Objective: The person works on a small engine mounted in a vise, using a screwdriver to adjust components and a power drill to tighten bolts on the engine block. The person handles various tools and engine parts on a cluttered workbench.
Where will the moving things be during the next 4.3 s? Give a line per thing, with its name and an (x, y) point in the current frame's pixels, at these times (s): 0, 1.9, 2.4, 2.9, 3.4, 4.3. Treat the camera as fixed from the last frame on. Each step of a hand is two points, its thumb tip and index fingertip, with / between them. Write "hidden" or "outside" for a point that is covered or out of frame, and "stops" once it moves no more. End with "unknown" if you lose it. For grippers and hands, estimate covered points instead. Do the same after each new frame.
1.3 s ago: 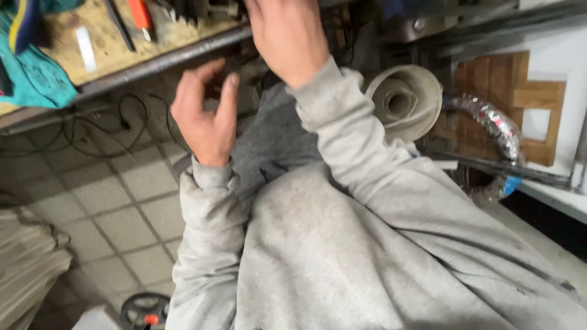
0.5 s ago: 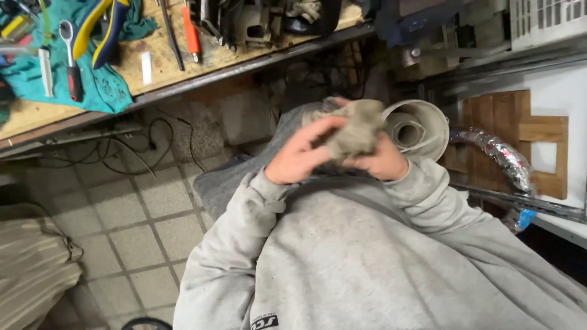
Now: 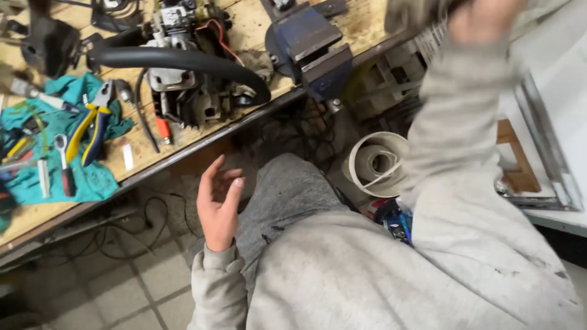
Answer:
dirty beige rag: (417, 13) outside stops
chainsaw engine with black handle: (188, 69) (187, 59) (195, 67) (184, 72) (194, 64) (176, 52)
left hand: (240, 183)/(221, 158) (204, 91)/(199, 81) (222, 96)/(220, 96) (224, 106)/(216, 102) (203, 162)/(196, 155) (161, 96)/(148, 108)
right hand: outside (151, 33)/(194, 29) (159, 65)/(191, 48) (163, 59)/(195, 47) (174, 36)/(194, 19) (170, 45)/(184, 25)

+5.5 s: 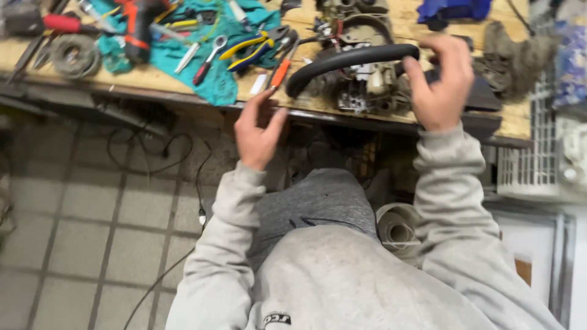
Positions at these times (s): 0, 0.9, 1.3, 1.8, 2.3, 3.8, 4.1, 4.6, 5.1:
left hand: (284, 113)/(273, 91) (308, 125)/(286, 83) (305, 122)/(287, 79) (311, 121)/(294, 78) (294, 144)/(271, 108) outside (15, 42)/outside outside outside
right hand: (409, 62)/(421, 44) (342, 131)/(358, 100) (371, 90)/(402, 54) (336, 88)/(384, 46) (334, 102)/(364, 66) (190, 134)/(181, 113) (188, 129)/(183, 116) (188, 135)/(179, 123) (201, 147)/(189, 139)

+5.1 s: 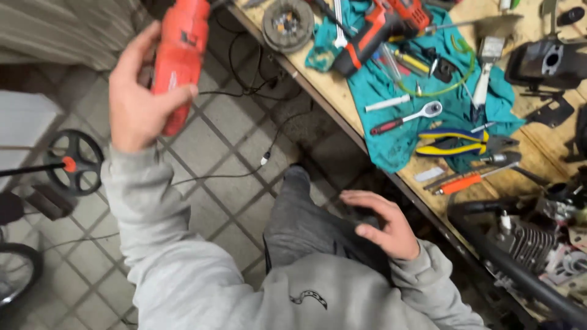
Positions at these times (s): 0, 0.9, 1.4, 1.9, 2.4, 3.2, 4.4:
red corded power drill: (181, 57) outside (449, 329) (463, 324) (469, 314) (470, 317) (481, 320)
left hand: (191, 94)/(158, 26) outside/(396, 311) (397, 325)/(415, 302) outside/(429, 293) outside/(422, 279) outside/(432, 290) outside/(448, 297)
right hand: (356, 231)/(346, 204) outside/(465, 324) (501, 318)/(493, 297) (513, 308)/(501, 291) (548, 328)/(529, 281) (541, 317)/(519, 266) (541, 310)/(521, 300)

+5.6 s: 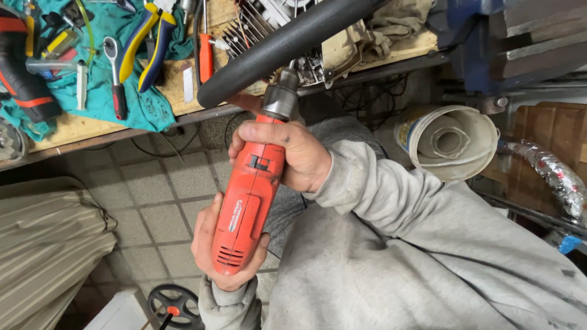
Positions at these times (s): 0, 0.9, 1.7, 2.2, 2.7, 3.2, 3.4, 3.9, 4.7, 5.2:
right hand: (250, 130)/(240, 140) (252, 130)/(231, 99) (250, 130)/(230, 99) (251, 128)/(232, 103) (251, 127)/(231, 95) (251, 129)/(229, 97) (251, 136)/(228, 100) (250, 131)/(242, 139) (251, 130)/(241, 133) (253, 130)/(231, 98)

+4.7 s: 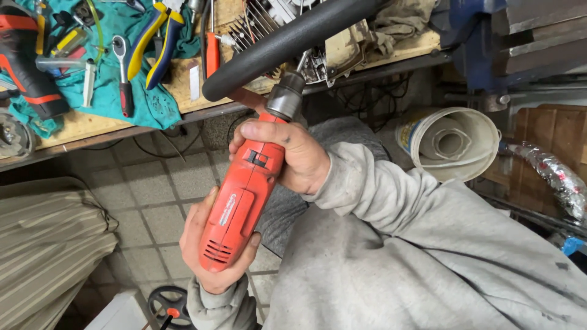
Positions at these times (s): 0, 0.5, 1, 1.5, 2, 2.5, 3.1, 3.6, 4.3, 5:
red corded power drill: (247, 185) (249, 185) (248, 186) (246, 185) (246, 183) (248, 185) (256, 186) stops
left hand: (256, 238)/(215, 194) (258, 238)/(217, 195) (257, 238)/(216, 193) (257, 237)/(214, 194) (256, 238)/(216, 194) (262, 237)/(218, 195) (271, 234)/(224, 197) stops
right hand: (252, 130)/(242, 133) (254, 130)/(232, 98) (254, 130)/(233, 103) (252, 130)/(230, 97) (251, 130)/(230, 99) (251, 129)/(230, 96) (254, 133)/(246, 135) (255, 131)/(246, 132) (255, 132)/(228, 98) (256, 132)/(230, 96)

